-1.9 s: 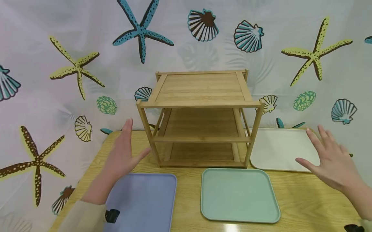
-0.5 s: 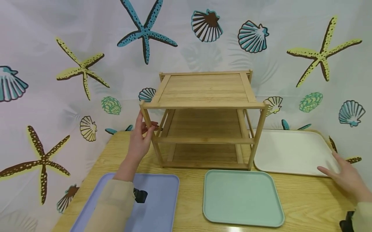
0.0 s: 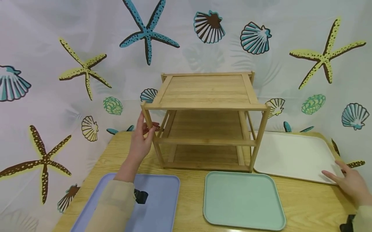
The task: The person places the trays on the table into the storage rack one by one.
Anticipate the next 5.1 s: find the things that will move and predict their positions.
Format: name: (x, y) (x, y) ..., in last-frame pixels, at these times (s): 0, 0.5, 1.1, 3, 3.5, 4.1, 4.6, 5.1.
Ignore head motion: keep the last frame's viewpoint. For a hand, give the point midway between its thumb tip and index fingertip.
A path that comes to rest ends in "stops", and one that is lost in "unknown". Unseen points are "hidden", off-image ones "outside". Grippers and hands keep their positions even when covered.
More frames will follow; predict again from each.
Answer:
white tray: (295, 157) (294, 157) (291, 156) (321, 126) (329, 107) (309, 88) (275, 90) (255, 90)
right hand: (306, 159) (305, 163) (309, 160) (342, 145) (350, 135) (339, 113) (304, 102) (279, 96)

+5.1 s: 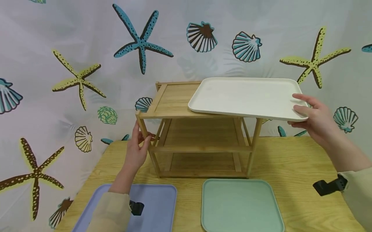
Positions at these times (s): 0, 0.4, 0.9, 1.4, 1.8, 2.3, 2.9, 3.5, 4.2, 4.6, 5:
white tray: (248, 97) (230, 96) (221, 97) (221, 97) (212, 96) (200, 94) stops
right hand: (271, 102) (253, 101) (245, 99) (245, 107) (236, 108) (225, 108) (234, 105) (259, 159) (263, 195) (254, 200) (254, 197)

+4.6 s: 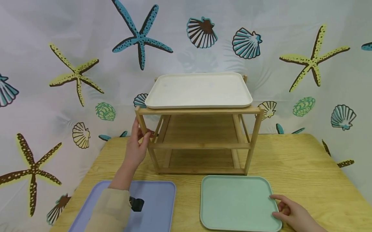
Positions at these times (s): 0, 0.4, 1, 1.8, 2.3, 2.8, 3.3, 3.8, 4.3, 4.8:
mint green tray: (240, 202) (241, 202) (242, 202) (238, 194) (229, 178) (216, 160) (207, 150) (206, 144) (206, 141) (203, 132)
right hand: (252, 196) (252, 194) (255, 192) (257, 187) (250, 171) (238, 155) (226, 144) (223, 144) (222, 148) (215, 142)

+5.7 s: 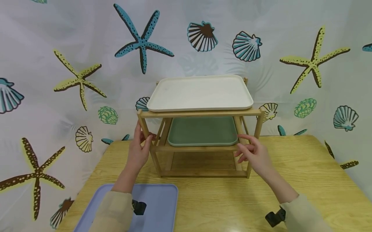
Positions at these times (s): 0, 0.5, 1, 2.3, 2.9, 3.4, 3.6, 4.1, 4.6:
lavender blue tray: (128, 216) (128, 216) (128, 216) (128, 216) (128, 216) (130, 215) (131, 215) (136, 213) (140, 211)
left hand: (141, 126) (141, 126) (141, 126) (111, 181) (100, 194) (92, 208) stops
right hand: (224, 137) (252, 125) (240, 124) stops

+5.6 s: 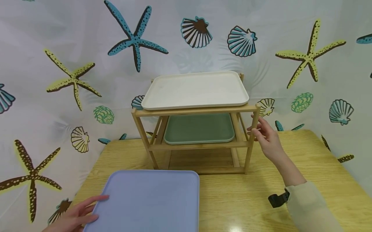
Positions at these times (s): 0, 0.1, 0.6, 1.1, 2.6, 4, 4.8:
lavender blue tray: (147, 204) (152, 203) (180, 195) (198, 191) (202, 174) (202, 158) (202, 155)
left hand: (103, 194) (107, 193) (132, 192) (151, 187) (163, 183) (161, 169) (163, 165)

